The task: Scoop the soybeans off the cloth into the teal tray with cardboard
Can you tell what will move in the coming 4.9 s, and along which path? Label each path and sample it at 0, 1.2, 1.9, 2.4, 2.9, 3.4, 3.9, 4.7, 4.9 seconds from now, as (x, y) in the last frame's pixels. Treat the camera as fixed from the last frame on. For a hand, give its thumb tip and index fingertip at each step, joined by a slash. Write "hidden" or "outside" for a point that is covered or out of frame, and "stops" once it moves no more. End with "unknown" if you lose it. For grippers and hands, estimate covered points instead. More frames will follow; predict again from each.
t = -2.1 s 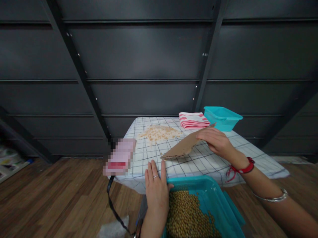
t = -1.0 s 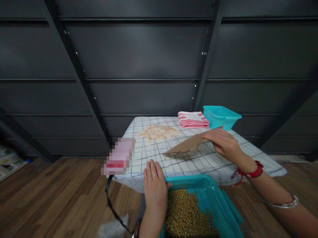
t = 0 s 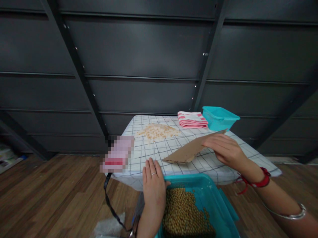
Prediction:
brown cardboard sheet: (193, 149) (199, 147) (193, 138) (188, 137) (190, 143) (187, 143) (187, 141) (192, 150) (194, 152)
right hand: (215, 145)/(201, 146) (218, 145)/(201, 143) (206, 130)/(195, 128) (191, 125)/(183, 125) (205, 135)/(188, 132) (193, 135)/(185, 131) (186, 138)/(178, 131) (191, 144)/(182, 135) (194, 146)/(185, 136)

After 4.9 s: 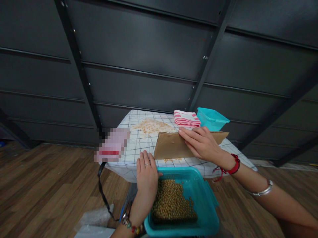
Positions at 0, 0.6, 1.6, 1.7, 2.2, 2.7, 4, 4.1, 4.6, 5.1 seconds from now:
brown cardboard sheet: (187, 145) (193, 153) (189, 145) (185, 144) (181, 141) (171, 133) (176, 128) stops
right hand: (187, 141)/(181, 129) (194, 147)/(187, 136) (192, 149)/(180, 144) (186, 149)/(177, 146) (183, 146)/(176, 144) (167, 138)/(163, 137) (178, 128)/(171, 126) (177, 128)/(171, 127) stops

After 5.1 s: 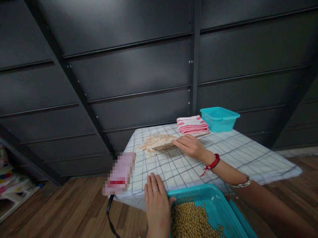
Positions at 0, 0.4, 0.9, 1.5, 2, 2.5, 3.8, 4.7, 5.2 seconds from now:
brown cardboard sheet: (179, 142) (179, 143) (178, 144) (177, 144) (178, 145) (181, 149) (183, 153) (178, 147) (183, 153)
right hand: (179, 144)/(171, 143) (178, 146)/(171, 145) (179, 146)/(171, 145) (177, 144)/(169, 144) (181, 148)/(172, 147) (186, 149)/(174, 148) (189, 155)/(177, 155) (188, 146)/(176, 148) (194, 151)/(181, 153)

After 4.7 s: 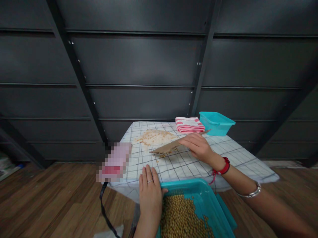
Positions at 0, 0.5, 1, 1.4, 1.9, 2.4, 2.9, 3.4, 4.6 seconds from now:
brown cardboard sheet: (179, 143) (183, 149) (191, 145) (195, 145) (196, 151) (194, 154) (200, 141) (192, 146) (203, 166)
right hand: (188, 144)/(177, 143) (193, 149)/(182, 149) (199, 144)/(187, 143) (203, 145)/(189, 143) (205, 151)/(191, 148) (203, 155)/(190, 153) (195, 129)/(187, 127) (193, 143)/(183, 143) (220, 167)/(203, 167)

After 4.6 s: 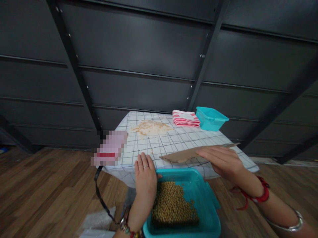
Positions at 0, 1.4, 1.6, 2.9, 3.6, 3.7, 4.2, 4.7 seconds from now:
brown cardboard sheet: (197, 154) (216, 179) (221, 165) (200, 162) (184, 145) (184, 150) (180, 148) (181, 148)
right hand: (212, 155)/(197, 155) (240, 197)/(222, 187) (236, 180)/(221, 170) (215, 173)/(200, 169) (192, 151)/(179, 147) (194, 155)/(181, 151) (188, 152)/(178, 151) (194, 153)/(181, 149)

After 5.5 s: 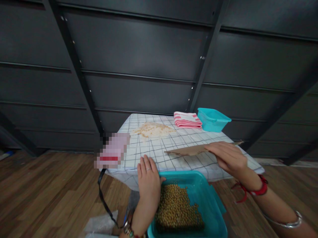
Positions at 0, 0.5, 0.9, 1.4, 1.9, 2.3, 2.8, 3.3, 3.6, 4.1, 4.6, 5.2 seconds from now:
brown cardboard sheet: (201, 149) (179, 140) (181, 132) (185, 124) (184, 124) (188, 123) (188, 127) (188, 128) (184, 132) (184, 132) (183, 132) (187, 138)
right hand: (217, 151)/(202, 148) (180, 145)/(172, 145) (186, 133)/(176, 132) (178, 120)/(174, 119) (178, 119)/(174, 116) (181, 119)/(175, 116) (183, 123)/(176, 120) (187, 125)/(178, 122) (185, 131)/(175, 129) (180, 131)/(173, 130) (182, 134)/(174, 133) (186, 141)/(177, 140)

